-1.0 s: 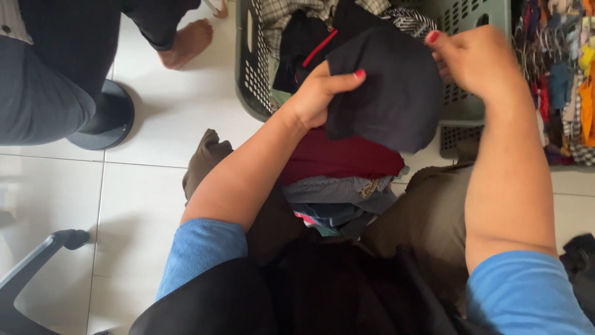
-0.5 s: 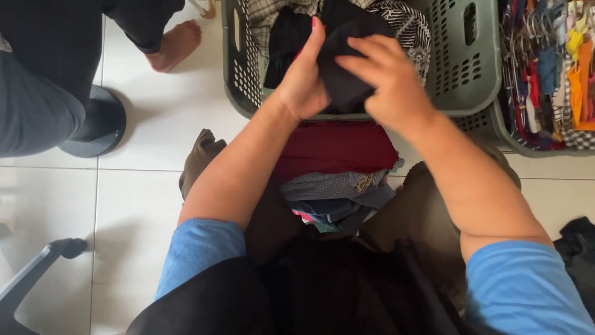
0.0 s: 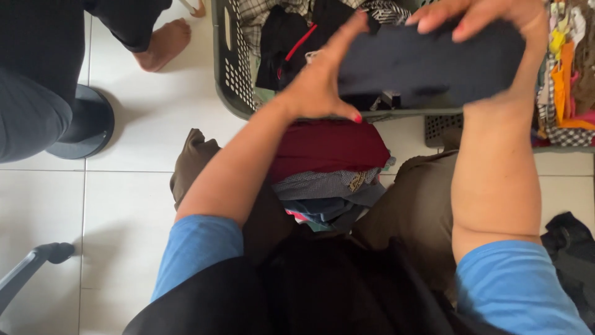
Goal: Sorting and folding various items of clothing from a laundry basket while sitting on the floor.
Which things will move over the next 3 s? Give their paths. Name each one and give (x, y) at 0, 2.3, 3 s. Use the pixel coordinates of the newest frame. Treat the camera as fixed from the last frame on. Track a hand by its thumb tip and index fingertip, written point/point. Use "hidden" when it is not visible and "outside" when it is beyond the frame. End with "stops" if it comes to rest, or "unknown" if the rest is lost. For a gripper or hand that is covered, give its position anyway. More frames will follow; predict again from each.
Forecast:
plain black garment: (428, 65) (377, 80) (329, 135)
left hand: (353, 118)/(360, 17) (318, 89)/(328, 58) (304, 162)/(314, 133)

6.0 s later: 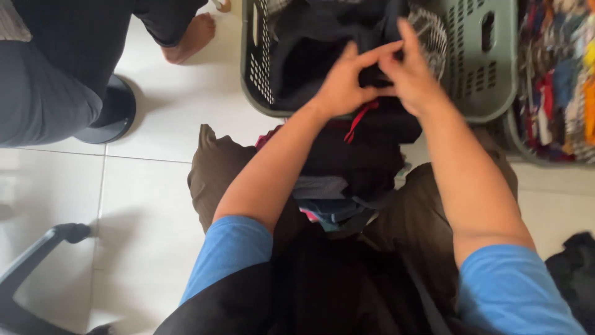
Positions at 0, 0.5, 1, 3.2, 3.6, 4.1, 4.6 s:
black garment with red stripes: (330, 56) (364, 63) (369, 84) (377, 55) (370, 84) (396, 68) (331, 62)
left hand: (363, 86)/(388, 46) (293, 43)/outside (312, 40)/(305, 40) (292, 31)/(293, 12) (352, 80)/(356, 71) (376, 119)/(353, 27) (281, 13)/(287, 1)
right hand: (384, 55)/(401, 15) (453, 43)/(457, 26) (456, 54)/(443, 31) unknown

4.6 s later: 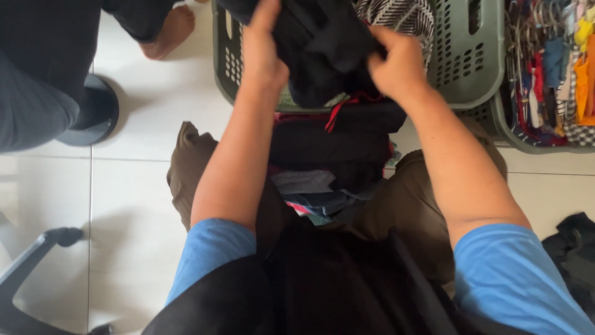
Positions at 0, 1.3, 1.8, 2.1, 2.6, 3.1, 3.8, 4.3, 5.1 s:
black garment with red stripes: (325, 51) (316, 54) (323, 55) (316, 54) (324, 54) (312, 47) (360, 34) (348, 44) (381, 36)
left hand: (271, 0)/outside (302, 9)/outside (267, 4)/outside (278, 6)/outside (274, 12)/outside (242, 10)/outside (301, 40)/(301, 18) (310, 64)/(299, 22) (346, 69)/outside
right hand: (367, 56)/(367, 22) (333, 56)/(343, 21) (430, 2)/outside (362, 51)/(353, 45) (369, 44)/(366, 34) (391, 42)/(388, 30) (442, 12)/outside (394, 43)/(412, 17) (385, 60)/(399, 21)

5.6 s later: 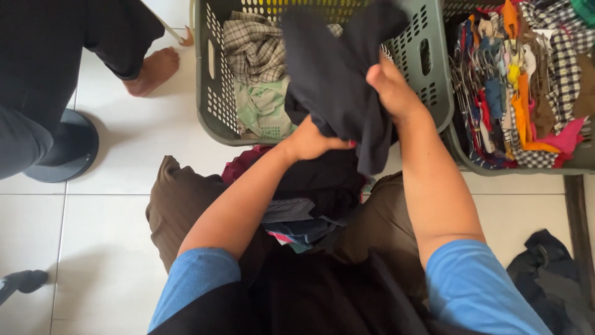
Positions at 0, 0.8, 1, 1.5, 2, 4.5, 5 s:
black garment with red stripes: (339, 84) (321, 92) (323, 87) (328, 82) (321, 81) (368, 93) (337, 88)
left hand: (345, 142)/(346, 111) (285, 71)/(309, 67) (282, 67)/(301, 65) (259, 70)/(265, 66) (259, 63)/(272, 53) (349, 131)/(357, 129) (315, 82)/(304, 39)
right hand: (372, 68)/(357, 44) (364, 65)/(346, 55) (360, 88)/(356, 83) (407, 58)/(403, 42) (362, 98)/(345, 71) unknown

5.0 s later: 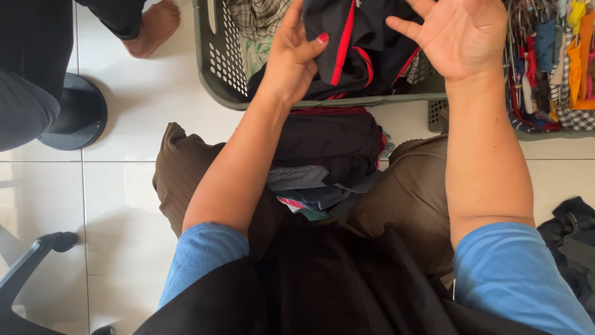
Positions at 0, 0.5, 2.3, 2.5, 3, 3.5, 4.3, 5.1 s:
black garment with red stripes: (353, 51) (383, 53) (356, 51) (336, 54) (374, 46) (366, 41) (345, 49) (363, 50)
left hand: (328, 43)/outside (329, 41)/(329, 13) (308, 13)/(323, 14) (290, 5)/(307, 14) (338, 37)/(351, 38) (315, 42)/(322, 33) (357, 81)/(355, 60) (330, 24)/(353, 36)

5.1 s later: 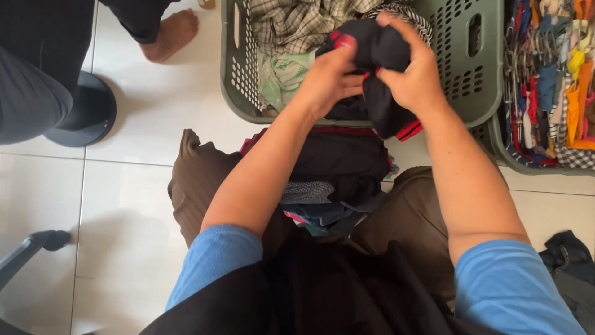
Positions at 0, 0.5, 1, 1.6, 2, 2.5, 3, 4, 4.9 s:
black garment with red stripes: (377, 70) (423, 85) (375, 63) (374, 46) (364, 42) (363, 89) (356, 108) (369, 92) (360, 70)
left hand: (348, 43)/(367, 56) (342, 91)/(350, 70) (341, 35)/(351, 49) (246, 63)/(259, 47) (308, 76)/(318, 31) (342, 79)/(354, 58) (336, 78)/(351, 76) (346, 89)/(345, 78) (293, 29)/(289, 17)
right hand: (383, 72)/(383, 21) (522, 49)/(515, 56) (441, 55)/outside (465, 30)/outside (451, 24)/outside (423, 40)/outside (375, 88)/(373, 69) (387, 29)/(400, 36) (444, 34)/(454, 11)

